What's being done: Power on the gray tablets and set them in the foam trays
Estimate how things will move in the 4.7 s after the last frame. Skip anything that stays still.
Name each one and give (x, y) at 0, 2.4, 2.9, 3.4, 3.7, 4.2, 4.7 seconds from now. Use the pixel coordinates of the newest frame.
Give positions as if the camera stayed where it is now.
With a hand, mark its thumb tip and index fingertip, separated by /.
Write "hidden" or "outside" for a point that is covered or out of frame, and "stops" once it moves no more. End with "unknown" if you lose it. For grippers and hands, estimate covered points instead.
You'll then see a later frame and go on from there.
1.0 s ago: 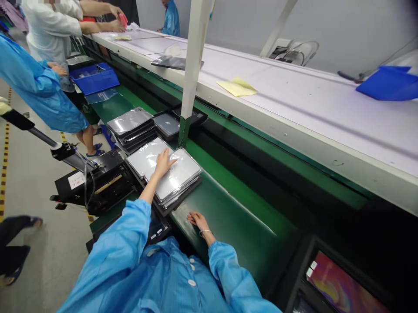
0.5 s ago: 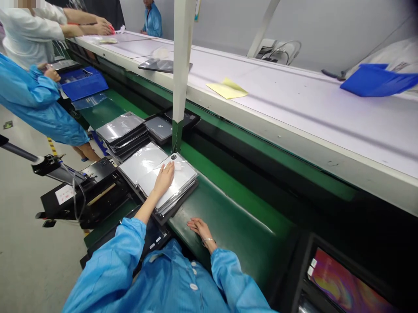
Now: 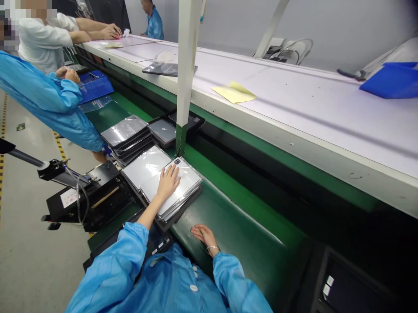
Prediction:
stack of black foam trays: (162, 185) (160, 184) (175, 200) (221, 246) (239, 251) (239, 247) (239, 247)
gray tablet in plastic sleeve: (178, 184) (171, 183) (188, 202) (246, 264) (261, 269) (264, 272) (285, 300)
gray tablet in plastic sleeve: (147, 168) (149, 164) (163, 181) (216, 224) (235, 233) stops
left hand: (179, 178)/(179, 170) (154, 199)/(153, 200) (177, 224)/(176, 224) outside (214, 260)/(212, 262) (252, 272)/(247, 236) (258, 297)/(273, 272)
right hand: (195, 222)/(193, 225) (196, 183)/(197, 180) (212, 198)/(212, 196) (276, 246)/(273, 245) (307, 297)/(297, 292) (273, 291)/(285, 281) outside/(310, 312)

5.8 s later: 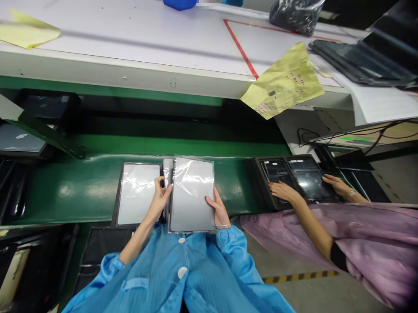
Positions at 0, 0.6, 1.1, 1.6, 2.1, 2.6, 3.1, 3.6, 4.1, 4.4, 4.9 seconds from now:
gray tablet in plastic sleeve: (192, 195) hidden hidden (145, 200) (189, 196) (183, 197) (186, 196) (192, 206) (193, 202) (189, 191) (209, 226)
gray tablet in plastic sleeve: (168, 174) (235, 192) (224, 190) (241, 192) (274, 225) (236, 235) hidden hidden hidden (255, 223) (225, 242)
right hand: (206, 196)/(209, 182) (239, 195)/(240, 185) (227, 183)/(227, 183) (244, 180)/(243, 184) (246, 203)/(248, 196) (243, 212)/(257, 190) (251, 219)/(256, 199) (248, 222)/(263, 199) (251, 224)/(261, 202) (241, 220)/(259, 202) (239, 242)/(237, 226)

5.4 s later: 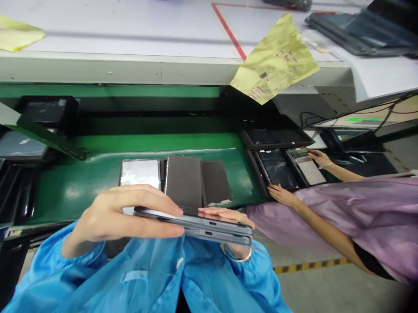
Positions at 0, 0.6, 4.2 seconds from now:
gray tablet in plastic sleeve: (195, 222) (189, 233) (185, 233)
gray tablet in plastic sleeve: (199, 234) (190, 245) (187, 251)
left hand: (168, 232)/(181, 229) (153, 266)/(178, 241) (171, 227)/(173, 219)
right hand: (227, 234)/(221, 216) (238, 246)/(224, 222) (192, 222)/(182, 215)

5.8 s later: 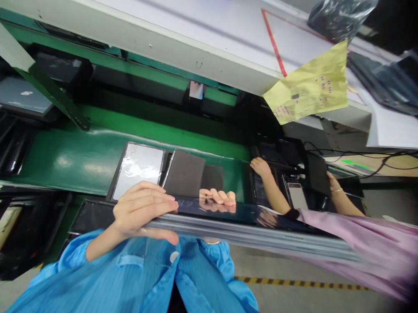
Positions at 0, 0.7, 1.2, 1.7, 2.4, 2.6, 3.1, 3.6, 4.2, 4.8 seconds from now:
gray tablet in plastic sleeve: (242, 217) (218, 189) (191, 191) (196, 194) (164, 183) (210, 182) (210, 179) (270, 178) (232, 184) (228, 186)
gray tablet in plastic sleeve: (242, 237) (246, 196) (266, 213) (268, 213) (249, 216) (238, 199) (219, 185) (231, 184) hidden hidden
gray tablet in plastic sleeve: hidden hidden hidden hidden hidden hidden hidden (204, 168) (204, 168) (187, 179)
left hand: (178, 234)/(181, 203) (173, 181)/(165, 157) (174, 184)/(157, 143) (173, 186)/(160, 144) (146, 171)/(139, 161) (178, 169)/(171, 161) (178, 170)/(169, 166) (205, 172)/(195, 161) (173, 177)/(169, 164) (135, 169)/(125, 165)

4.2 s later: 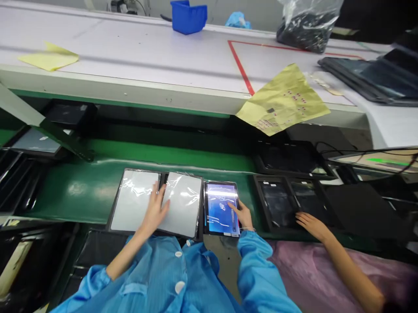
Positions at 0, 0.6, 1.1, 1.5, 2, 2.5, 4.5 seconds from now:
gray tablet in plastic sleeve: (221, 209) (211, 216) stops
gray tablet in plastic sleeve: (181, 204) (170, 209) (166, 217) (132, 221) (114, 240) hidden hidden
gray tablet in plastic sleeve: (135, 201) (138, 202) (138, 203) (137, 203) (137, 204) (131, 202) (166, 190)
left hand: (169, 201)/(165, 187) (133, 195)/(124, 192) (131, 200)/(126, 196) (134, 199)/(121, 192) (132, 198)/(121, 194) (125, 192)/(124, 179) (138, 309)/(133, 210)
right hand: (230, 200)/(234, 198) (187, 200)/(198, 199) (198, 206)/(210, 205) (195, 204)/(199, 200) (194, 200)/(197, 198) (198, 201)/(200, 197) (211, 248)/(231, 217)

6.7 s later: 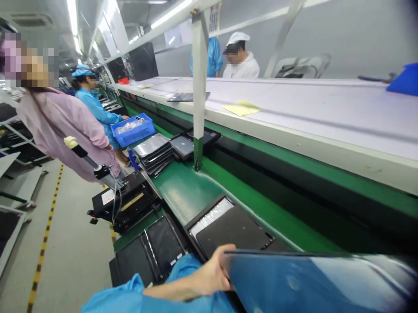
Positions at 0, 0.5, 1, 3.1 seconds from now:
gray tablet in plastic sleeve: hidden (250, 290) (259, 305) outside
gray tablet in plastic sleeve: hidden (253, 275) (261, 291) (279, 309)

